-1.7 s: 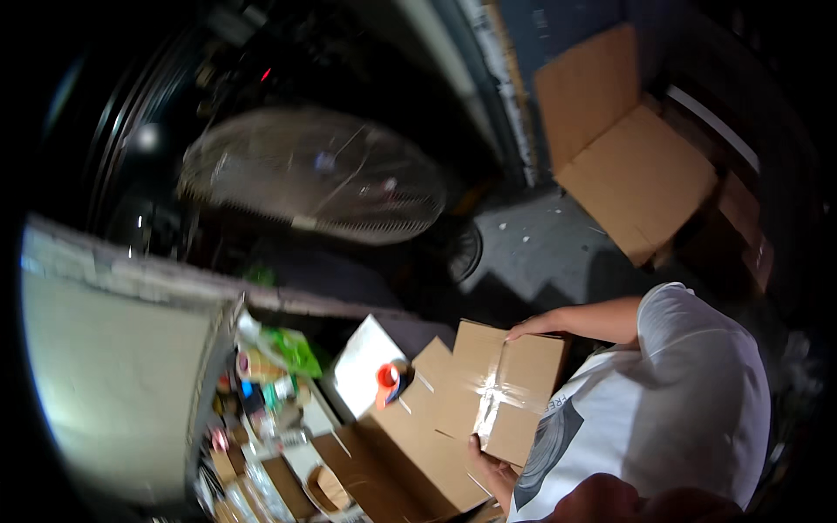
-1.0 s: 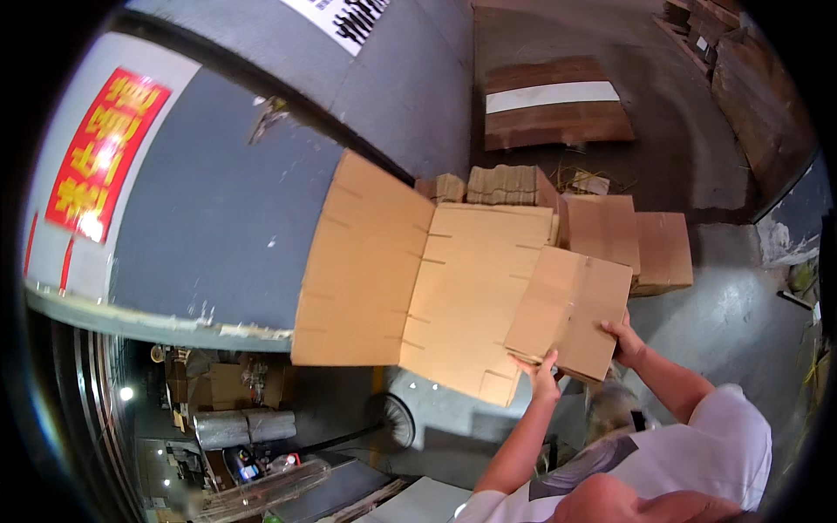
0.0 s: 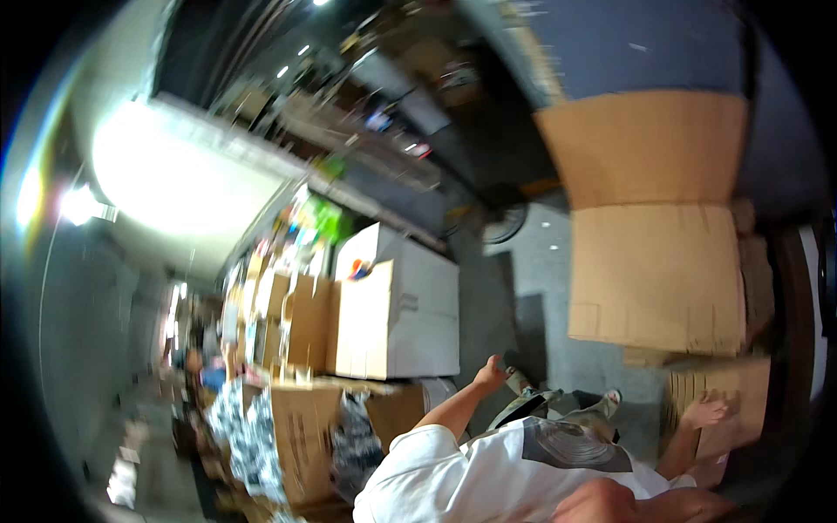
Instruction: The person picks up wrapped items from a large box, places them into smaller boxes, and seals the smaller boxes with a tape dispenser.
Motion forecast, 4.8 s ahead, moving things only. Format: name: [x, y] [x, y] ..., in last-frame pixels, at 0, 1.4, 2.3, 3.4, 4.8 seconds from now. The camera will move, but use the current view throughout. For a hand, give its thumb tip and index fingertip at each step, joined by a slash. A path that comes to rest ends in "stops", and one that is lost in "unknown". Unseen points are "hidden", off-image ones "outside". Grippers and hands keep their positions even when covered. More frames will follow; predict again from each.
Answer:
bubble-wrapped black item: hidden hidden [273, 465] [361, 348] [344, 341]
bubble-wrapped black item: hidden hidden [265, 432] [291, 342] [312, 332]
left hand: [507, 375]/[498, 356] [306, 414]/[305, 421] [268, 467]/[271, 468] [369, 352]/[372, 349] [354, 348]/[349, 354]
right hand: [709, 389]/[725, 394] [340, 320]/[340, 318] [277, 429]/[279, 432] [308, 346]/[306, 352] [326, 337]/[325, 337]

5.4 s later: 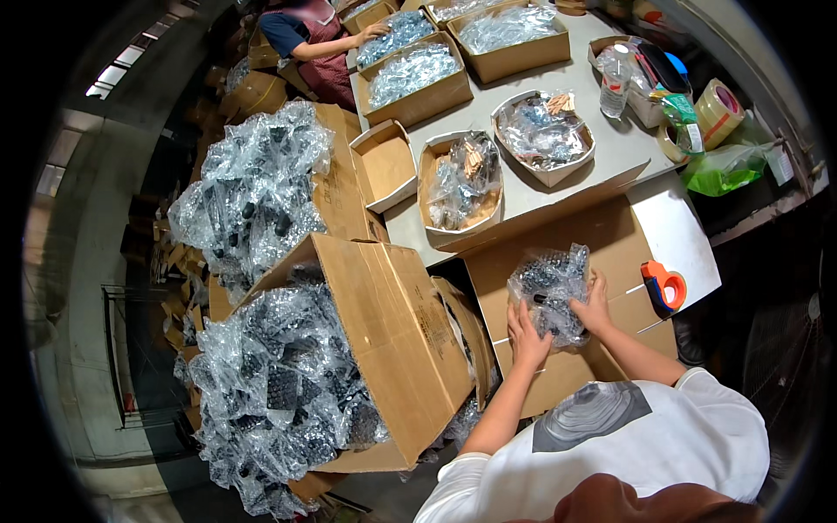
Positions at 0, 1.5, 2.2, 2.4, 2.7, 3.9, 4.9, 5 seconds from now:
small brown cardboard box: [573, 301] [573, 301] [573, 301] [573, 301] [573, 301] [567, 271] stops
orange and blue tape dispenser: [663, 288] [663, 288] [663, 288] [663, 288] [663, 288] [660, 248] [629, 256] [604, 264]
white cardboard tray: [543, 137] [584, 138] [588, 259] [597, 259] [652, 234] [530, 125] stops
bunch of bagged hardware parts: [543, 131] [587, 134] [603, 207] [606, 232] [608, 261] [608, 261] hidden hidden
left hand: [550, 332]/[521, 300] [529, 283]/[499, 267] [534, 262]/[521, 253] [528, 262]/[516, 253] [544, 282]/[516, 269] [575, 299]/[566, 288] [570, 269]/[565, 255] [567, 244]/[573, 250]
right hand: [572, 298]/[592, 269] [647, 200]/[626, 185] [599, 315]/[603, 300] [613, 304]/[625, 291] [642, 292]/[675, 276] [663, 243]/[664, 248] [639, 279]/[650, 249] [604, 300]/[621, 269]

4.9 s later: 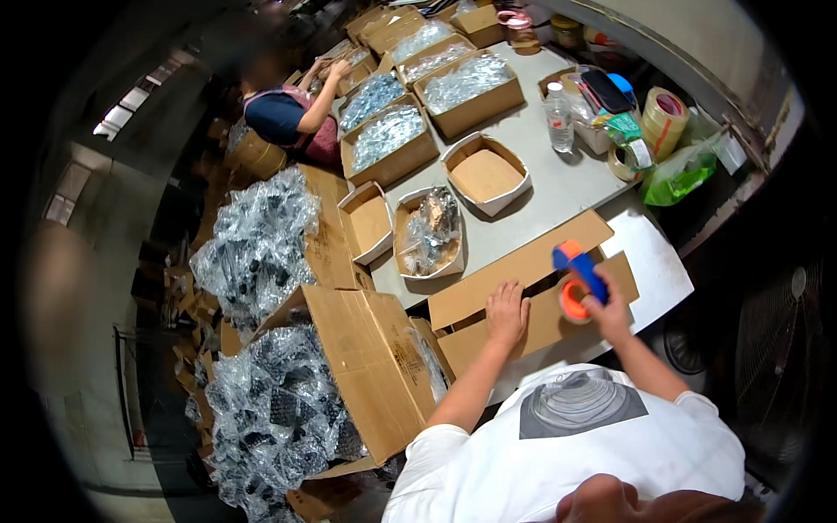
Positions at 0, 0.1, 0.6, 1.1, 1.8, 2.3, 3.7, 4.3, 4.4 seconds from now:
small brown cardboard box: [530, 298] [527, 297] [523, 295] [533, 299] [522, 307] [524, 312] [514, 315] [516, 345] [508, 356]
orange and blue tape dispenser: [578, 280] [547, 291] [531, 313] [539, 320] [534, 316] [537, 324] [560, 323] stops
left hand: [528, 298]/[523, 287] [521, 277]/[530, 281] [516, 257]/[515, 260] [514, 260]/[502, 256] [542, 357]/[524, 308] [541, 344]/[522, 301] [505, 358]/[485, 369] [496, 383]/[500, 377] [493, 380]/[502, 376]
right hand: [589, 299]/[598, 270] [560, 323]/[571, 293] [552, 350]/[559, 325] [551, 352]/[559, 328] [549, 336]/[553, 311] [547, 347]/[548, 318] [483, 288]/[478, 272] [473, 323]/[465, 318] [459, 328]/[453, 329]

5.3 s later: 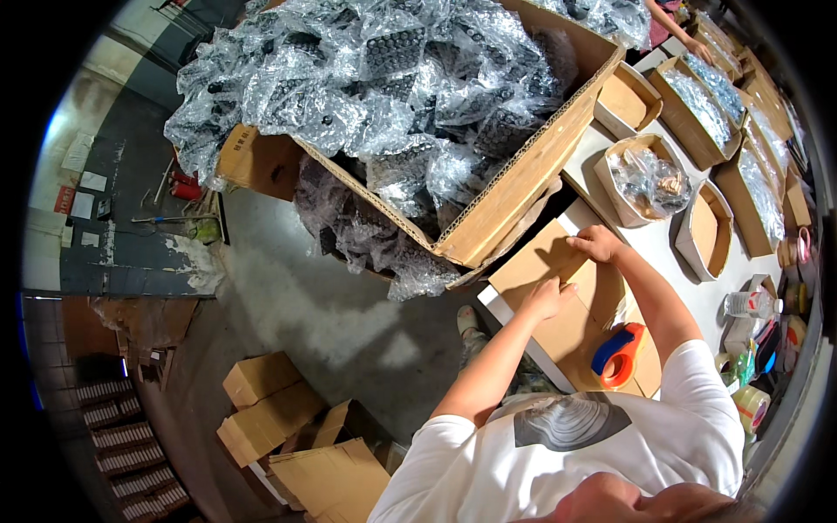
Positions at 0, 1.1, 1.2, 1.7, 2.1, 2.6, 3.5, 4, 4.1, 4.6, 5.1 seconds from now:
small brown cardboard box: [575, 314] [602, 325] [612, 332] [606, 333] [606, 333] [604, 330] [622, 370] [618, 377] [611, 376] [600, 371] [593, 375]
orange and blue tape dispenser: [617, 356] [617, 356] [623, 343] [590, 294] [594, 302] [600, 312] [642, 387] stops
left hand: [576, 287]/[558, 282] [579, 294]/[563, 283] [583, 291]/[566, 282] [572, 272]/[567, 276] [564, 266]/[564, 272] [546, 273]/[536, 269] [541, 330]/[516, 332] [639, 336]/[626, 339] [630, 328]/[620, 331] [627, 325]/[611, 325] [646, 341]/[625, 343]
right hand: [569, 242]/[580, 248] [607, 330]/[617, 300] [593, 361]/[608, 346] [595, 324]/[609, 299] [602, 332]/[605, 297] [602, 335]/[601, 308] [652, 410]/[668, 414] [598, 397]/[619, 401] [595, 393]/[610, 397] [596, 368]/[594, 356] [600, 377]/[618, 382]

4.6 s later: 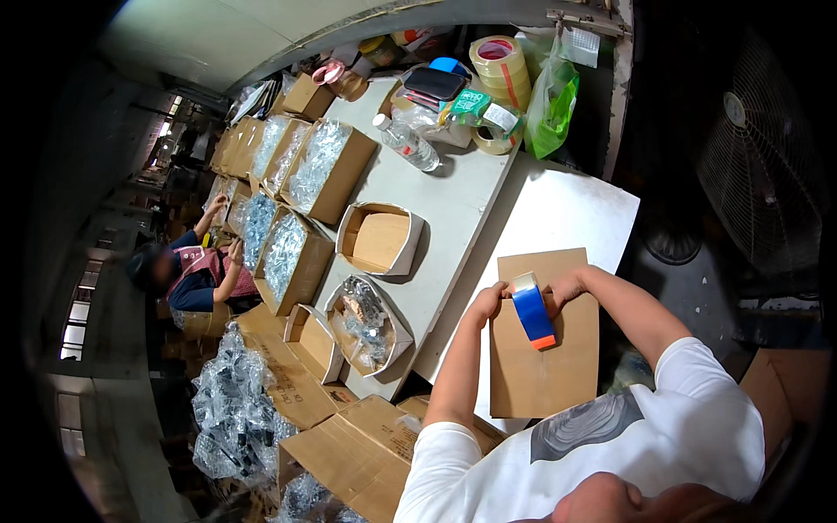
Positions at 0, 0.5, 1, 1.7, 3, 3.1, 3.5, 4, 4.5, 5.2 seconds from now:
small brown cardboard box: [544, 337] [545, 354] [550, 370] [553, 342] [542, 365] [538, 378] [637, 410] [744, 492] hidden outside
orange and blue tape dispenser: [532, 311] [532, 311] [532, 311] [578, 246] [605, 198] stops
left hand: [504, 284]/[512, 297] [510, 262]/[521, 282] [536, 305]/[533, 304] [547, 312]/[544, 315] [488, 421]/[499, 415] [491, 408]/[504, 399] [567, 391]/[573, 377] [734, 448]/[727, 443] outside outside/[654, 520]
right hand: [549, 321]/[543, 313] [558, 311]/[559, 280] [581, 298]/[580, 288] [579, 251]/[583, 240] [544, 300]/[545, 289] [544, 319]/[541, 310] [648, 367]/[648, 349] [724, 516]/[726, 499] outside outside

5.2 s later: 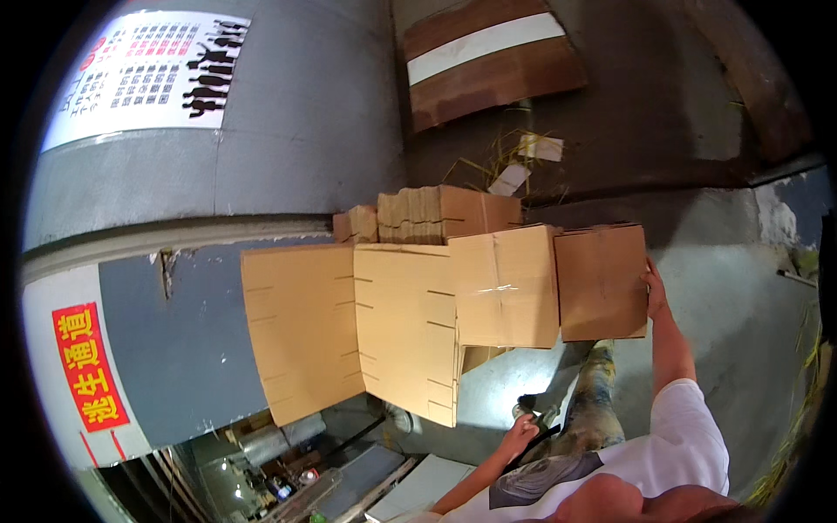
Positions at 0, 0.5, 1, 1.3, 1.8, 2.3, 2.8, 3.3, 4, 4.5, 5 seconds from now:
small brown cardboard box: [602, 282] [599, 300] [599, 300] [599, 300] hidden hidden hidden hidden hidden hidden hidden
stack of flat cardboard box blanks: [407, 327] [407, 327] [407, 327] [407, 327] [411, 338] [372, 367] [327, 349] [312, 364] [313, 370] [331, 488] outside
left hand: [534, 429]/[530, 417] [423, 476]/[419, 465] [328, 431]/[323, 425] [460, 410]/[473, 413] [409, 395]/[419, 399] [367, 433]/[369, 427] [336, 421]/[331, 419] [326, 407]/[321, 405] [332, 412]/[331, 415] outside outside
right hand: [641, 277]/[642, 256] [651, 309]/[632, 300] [571, 332]/[588, 329] [498, 325]/[510, 323] [493, 310]/[500, 313] [463, 315]/[461, 325] [335, 320]/[344, 302] [289, 351]/[271, 349] [290, 368]/[280, 366] [271, 459]/[267, 451] outside

